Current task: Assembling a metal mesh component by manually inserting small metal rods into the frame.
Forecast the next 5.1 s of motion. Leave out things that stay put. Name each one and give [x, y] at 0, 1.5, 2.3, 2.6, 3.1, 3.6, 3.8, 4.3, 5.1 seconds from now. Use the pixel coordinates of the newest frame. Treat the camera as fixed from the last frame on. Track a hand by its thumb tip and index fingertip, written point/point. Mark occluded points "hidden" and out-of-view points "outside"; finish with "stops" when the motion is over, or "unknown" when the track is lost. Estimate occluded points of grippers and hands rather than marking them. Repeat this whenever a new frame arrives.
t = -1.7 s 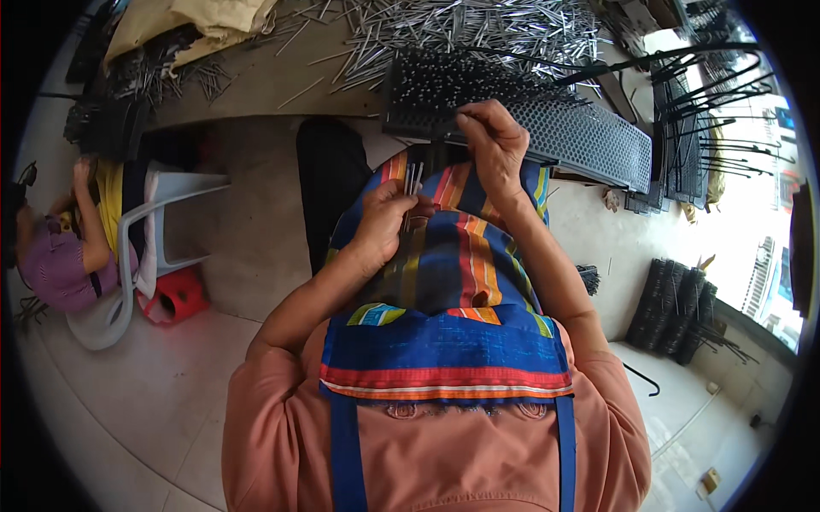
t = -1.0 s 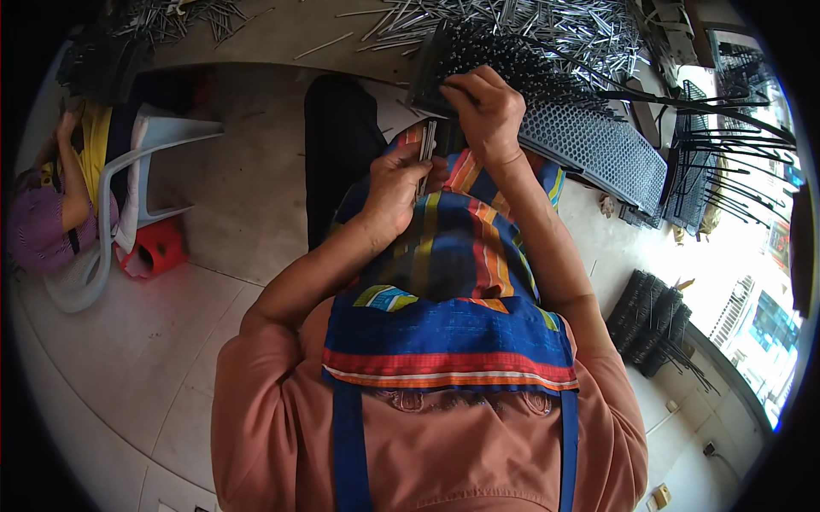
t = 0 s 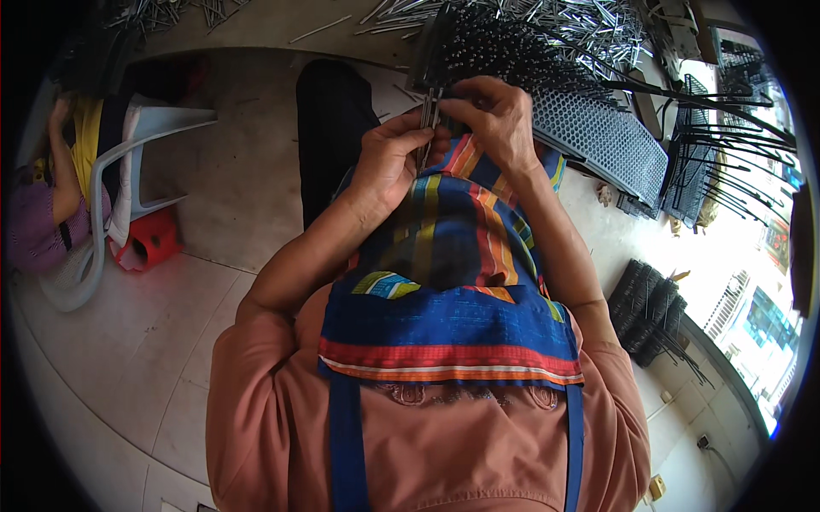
small bunch of thin metal rods: [427, 124] [428, 122] [419, 108] [413, 119] [423, 126] [448, 124] [470, 132] hidden hidden
left hand: [429, 130]/[439, 121] [432, 122]/[446, 112] [423, 107]/[438, 101] [416, 121]/[432, 113] [426, 126]/[442, 118] [451, 132]/[466, 126] [473, 139]/[484, 137] [431, 133]/[436, 130] outside
right hand: [454, 99]/[464, 94] [475, 72]/[478, 68] [466, 79]/[466, 67] [460, 73]/[464, 70] [463, 71]/[469, 66] [480, 84]/[486, 70] [479, 115]/[477, 112] [491, 83]/[492, 77] [472, 167]/[472, 155]

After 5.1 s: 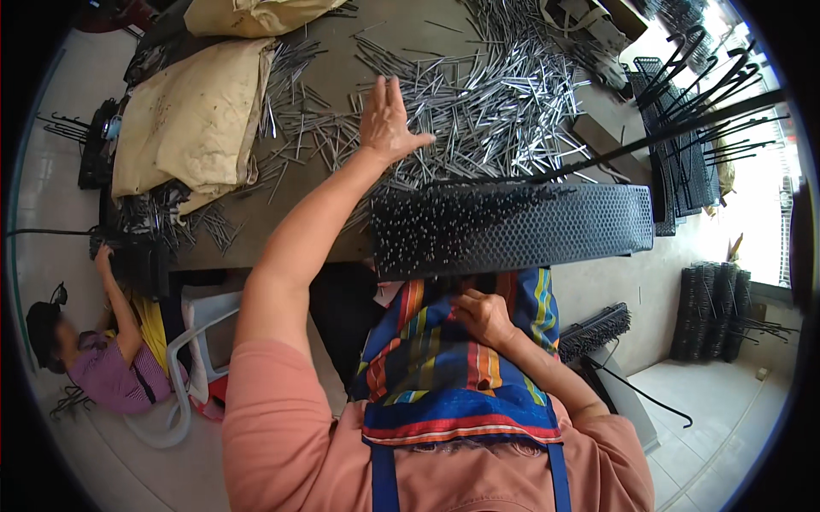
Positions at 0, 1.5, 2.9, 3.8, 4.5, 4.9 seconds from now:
black perforated metal mesh rack: [512, 228] [512, 228] [512, 228] [482, 197] [473, 209] [473, 209]
large bundle of thin metal rods: hidden [390, 65] [434, 349] [333, 270] [446, 338] [450, 304]
left hand: [430, 135]/[393, 75] [418, 54]/[401, 48] [452, 370]/[460, 350] [345, 261]/[343, 255] [466, 353]/[470, 331] [468, 312]/[471, 287]
right hand: [459, 314]/[456, 304] [439, 57]/[416, 63] [443, 323]/[417, 316] [623, 218]/[637, 230] [488, 283]/[460, 276] [475, 285]/[478, 288]

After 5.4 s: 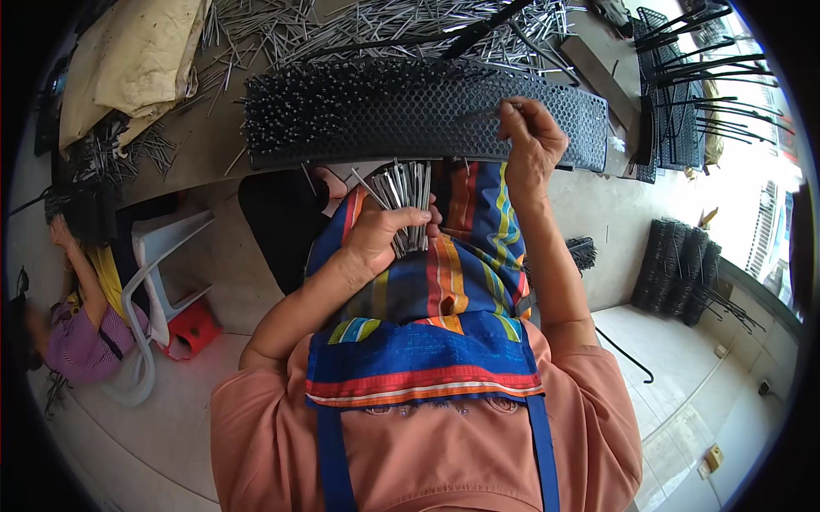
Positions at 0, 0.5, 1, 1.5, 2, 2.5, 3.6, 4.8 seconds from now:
large bundle of thin metal rods: [405, 202] [421, 173] [423, 166] [419, 167] [426, 165] [435, 159] [441, 150] [453, 141]
left hand: [427, 216]/[430, 196] [441, 189]/[441, 169] [442, 181]/[440, 158] [440, 176]/[441, 162] [446, 178]/[446, 164] [456, 167]/[457, 154] [462, 161]/[464, 146] [474, 154]/[475, 144]
right hand: [507, 106]/[504, 103] [476, 83]/[477, 75] [461, 75]/[462, 68] [486, 102]/[484, 106] [501, 74]/[503, 68] [489, 90]/[489, 82] [482, 73]/[479, 59] [527, 76]/[534, 72]

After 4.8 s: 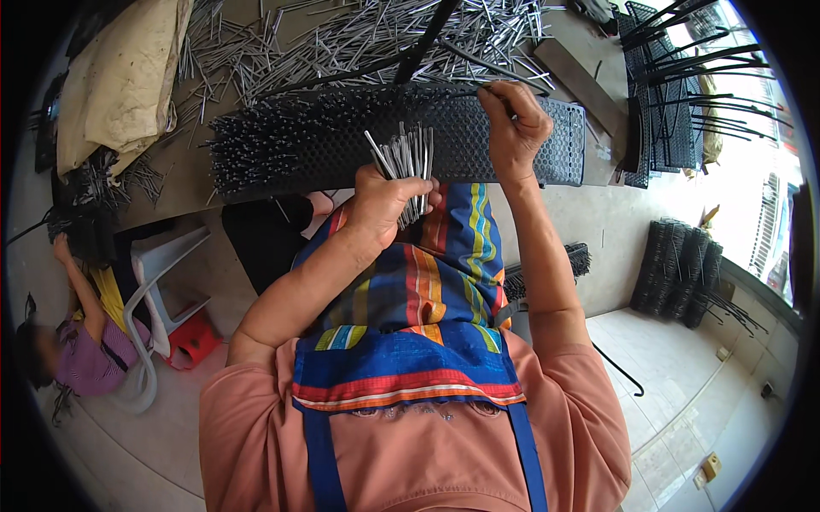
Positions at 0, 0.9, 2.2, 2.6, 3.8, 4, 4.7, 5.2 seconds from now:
right hand: [483, 93]/[491, 88] [474, 103]/[478, 79] [466, 87]/[477, 80] [463, 88]/[470, 82] [475, 96]/[477, 86] [474, 87]/[470, 78] [444, 150]/[448, 152] [500, 91]/[505, 88]

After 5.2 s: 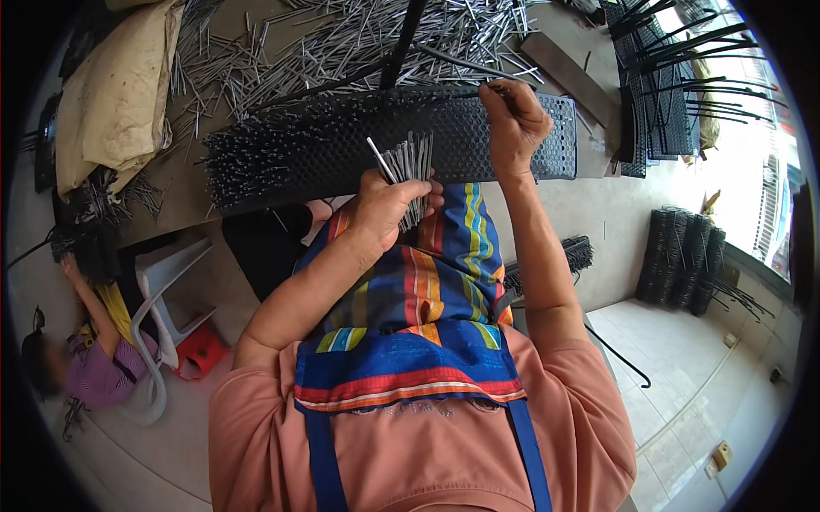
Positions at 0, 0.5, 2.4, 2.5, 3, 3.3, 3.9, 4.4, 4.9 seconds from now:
large bundle of thin metal rods: [409, 177] [410, 174] [396, 181] [394, 182] [394, 176] [392, 179] [396, 180] [401, 182] [394, 181]
right hand: [486, 90]/[491, 87] [468, 91]/[474, 82] [445, 102]/[447, 93] [441, 103]/[442, 94] [441, 106]/[439, 94] [438, 129]/[438, 132] [483, 89]/[487, 84] [475, 95]/[478, 90] [436, 145]/[436, 152]

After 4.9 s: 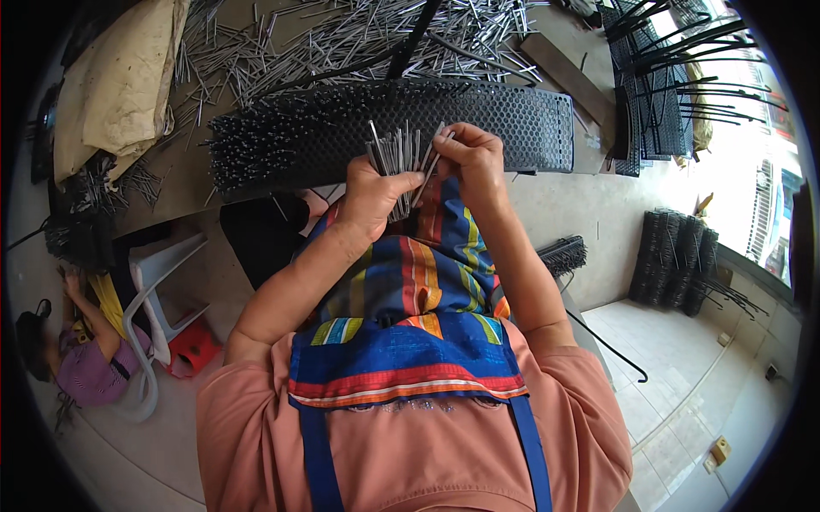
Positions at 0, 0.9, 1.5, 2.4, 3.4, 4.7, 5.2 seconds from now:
large bundle of thin metal rods: [397, 168] [387, 201] [392, 181] [380, 176] [384, 174] [376, 179] [371, 238]
left hand: [419, 173]/[422, 156] [407, 208]/[410, 195] [409, 190]/[413, 177] [400, 183]/[399, 168] [407, 181]/[408, 166] [398, 183]/[400, 171] [385, 252]/[391, 234]
right hand: [439, 134]/[439, 141] [471, 93]/[469, 85] [468, 92]/[469, 78] [442, 86]/[441, 82] [410, 141]/[415, 143] [442, 92]/[441, 83] [444, 97]/[437, 70]

